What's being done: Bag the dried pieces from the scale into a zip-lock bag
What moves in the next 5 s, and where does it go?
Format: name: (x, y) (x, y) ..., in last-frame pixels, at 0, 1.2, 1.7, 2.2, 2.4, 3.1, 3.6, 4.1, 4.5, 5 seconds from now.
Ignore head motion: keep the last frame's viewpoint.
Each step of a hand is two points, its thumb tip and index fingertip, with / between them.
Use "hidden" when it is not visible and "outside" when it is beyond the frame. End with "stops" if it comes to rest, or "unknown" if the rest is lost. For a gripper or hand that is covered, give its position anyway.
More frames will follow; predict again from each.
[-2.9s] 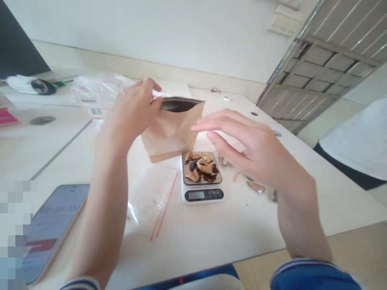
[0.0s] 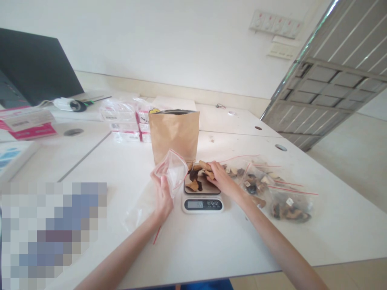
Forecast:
clear zip-lock bag with red seal: (171, 176) (176, 174) (171, 173) (167, 173) (167, 172) (164, 173) (171, 171) (174, 180) (177, 188) (167, 202)
bunch of brown dried pieces: (198, 176) (191, 180) (192, 175) (192, 171) (197, 160) (174, 166) (174, 175) (176, 183) (177, 191) (172, 195)
right hand: (207, 176)/(204, 169) (188, 159)/(172, 164) (183, 183)/(185, 168) (185, 170)/(187, 169) (190, 155)/(190, 157) (166, 168)/(167, 164) (196, 153)/(190, 151) (201, 175)/(201, 175) (197, 153)/(196, 160) (167, 181)/(164, 166)

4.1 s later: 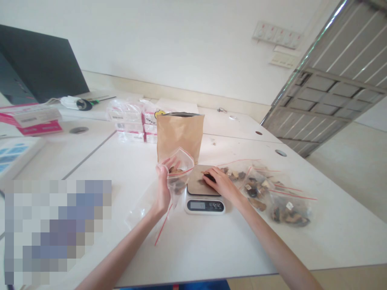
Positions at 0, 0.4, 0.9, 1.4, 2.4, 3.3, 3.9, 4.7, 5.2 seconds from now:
clear zip-lock bag with red seal: (181, 180) (184, 187) (175, 199) (188, 201) (194, 218) (192, 220) (189, 224) (194, 226) (193, 230)
bunch of brown dried pieces: (180, 184) (181, 191) (176, 195) (188, 207) (193, 222) (191, 223) (189, 230) (193, 229) (192, 233)
right hand: (204, 176)/(203, 176) (202, 154)/(200, 161) (175, 180)/(172, 166) (203, 200)/(197, 189) (227, 199)/(219, 204) (218, 205)/(215, 206) (213, 212)/(210, 205) (213, 211)/(211, 202) (207, 218)/(203, 215)

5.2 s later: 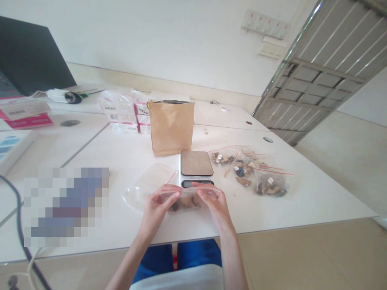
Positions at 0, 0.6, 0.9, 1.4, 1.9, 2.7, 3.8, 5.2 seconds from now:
clear zip-lock bag with red seal: (186, 200) (184, 202) (185, 205) (184, 202) (187, 202) (186, 203) (205, 205) (259, 196)
bunch of brown dried pieces: (185, 202) (183, 205) (184, 208) (183, 206) (186, 205) (185, 205) (204, 211) (259, 201)
left hand: (180, 191)/(181, 193) (177, 189)/(178, 191) (182, 194)/(181, 197) (180, 191)/(180, 194) (182, 189)/(182, 194) (186, 190)/(185, 191) (191, 174)/(205, 184) (159, 97)/(159, 90)
right hand: (198, 190)/(194, 189) (194, 192)/(192, 190) (195, 193)/(192, 193) (195, 192)/(192, 186) (197, 191)/(196, 194) (192, 189)/(189, 189) (237, 181)/(219, 197) (240, 162)/(242, 160)

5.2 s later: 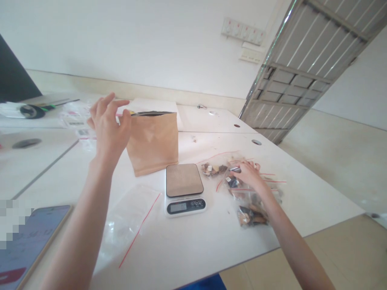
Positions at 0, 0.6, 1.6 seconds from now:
clear zip-lock bag with red seal: (254, 209) (254, 209) (227, 185)
bunch of brown dried pieces: (254, 216) (254, 216) (224, 190)
filled zip-lock bag with white label: (236, 180) (217, 172) (217, 172)
left hand: (128, 111)/(129, 101) (119, 108)/(116, 94) (135, 113)/(140, 109)
right hand: (231, 171)/(233, 169) (240, 175)/(241, 174) (219, 186)/(219, 172)

